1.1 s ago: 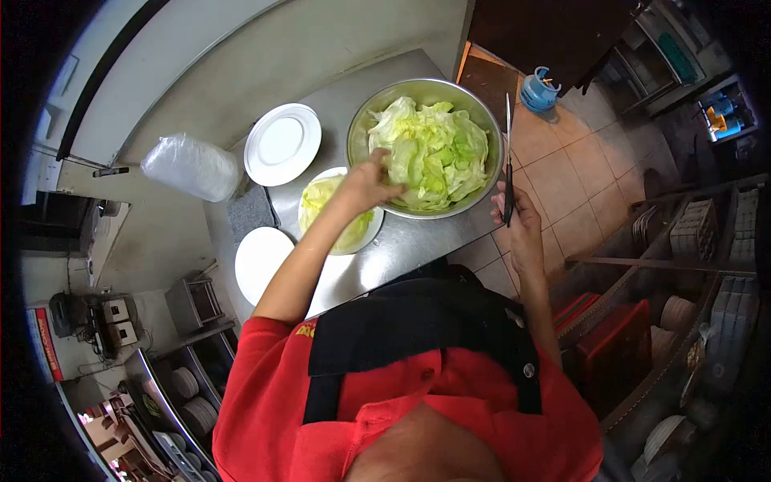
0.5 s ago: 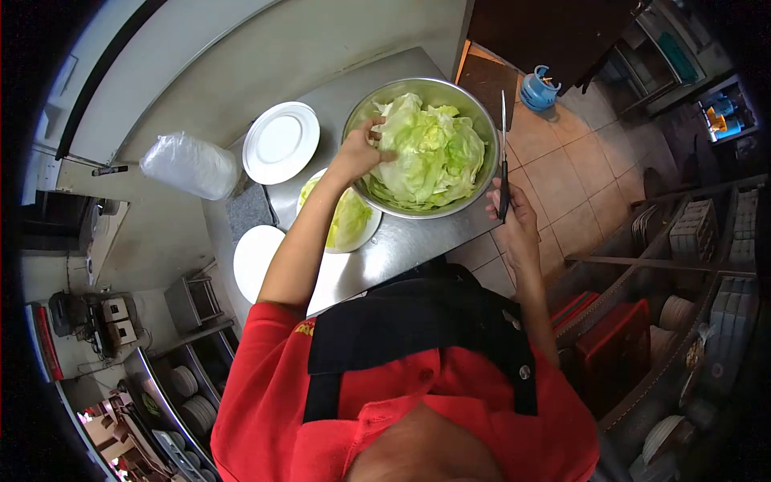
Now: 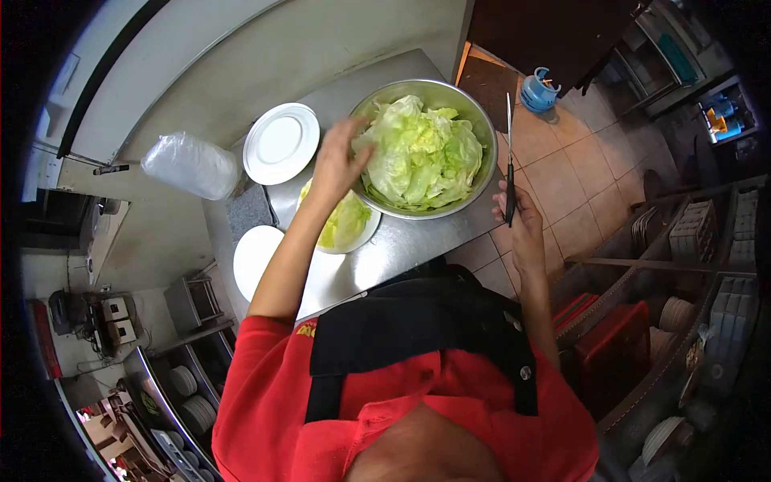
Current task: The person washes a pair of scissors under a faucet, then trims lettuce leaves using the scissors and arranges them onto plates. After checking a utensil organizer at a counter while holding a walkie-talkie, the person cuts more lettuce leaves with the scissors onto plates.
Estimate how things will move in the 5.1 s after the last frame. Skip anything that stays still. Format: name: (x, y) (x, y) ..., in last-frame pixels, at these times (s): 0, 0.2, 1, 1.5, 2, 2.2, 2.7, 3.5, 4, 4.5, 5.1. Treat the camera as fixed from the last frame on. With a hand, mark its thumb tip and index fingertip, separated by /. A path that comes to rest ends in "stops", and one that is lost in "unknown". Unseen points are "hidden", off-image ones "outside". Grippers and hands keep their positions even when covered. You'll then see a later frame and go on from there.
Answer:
black-handled scissors: (510, 174) (503, 175) (510, 169) (494, 168) (505, 172) (493, 174) (477, 174) (472, 187) (455, 210) (402, 224) (415, 236)
green lettuce leaf: hidden hidden hidden hidden (376, 103) (372, 109) (373, 116) (396, 118) (334, 137) (336, 157) (327, 152)
left hand: (376, 148)/(365, 122) (400, 193)/(405, 150) (374, 106)/(361, 92) (389, 146)/(405, 120) (377, 119)/(387, 125) (377, 120)/(388, 125) (365, 117)/(378, 111) (405, 140)/(376, 118) (362, 129)/(364, 125) (364, 152)/(367, 146) (348, 154)/(359, 148)
right hand: (504, 198)/(501, 183) (497, 200)/(495, 184) (504, 194)/(498, 180) (497, 191)/(481, 180) (517, 193)/(487, 186) (503, 195)/(474, 190) (485, 200)/(459, 193) (479, 213)/(460, 208) (465, 238)/(442, 232) (408, 243)/(393, 252) (429, 251)/(407, 266)

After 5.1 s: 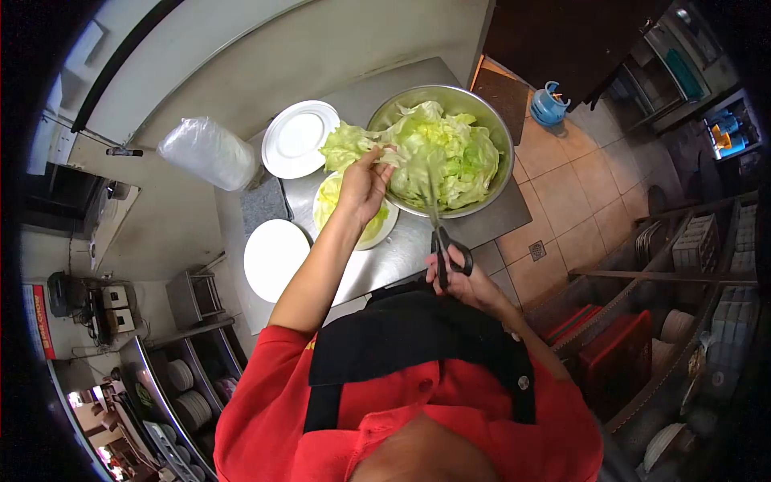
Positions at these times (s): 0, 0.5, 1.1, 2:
black-handled scissors: (437, 231) (415, 207) (411, 209) (463, 225)
green lettuce leaf: (353, 146) (357, 153) (362, 163) (409, 216)
left hand: (374, 149)/(384, 144) (371, 159)/(380, 161) (361, 161)/(370, 162) (390, 232)/(393, 227)
right hand: (451, 245)/(427, 261) (427, 218)/(409, 235) (433, 219)/(400, 239) (499, 248)/(463, 250)

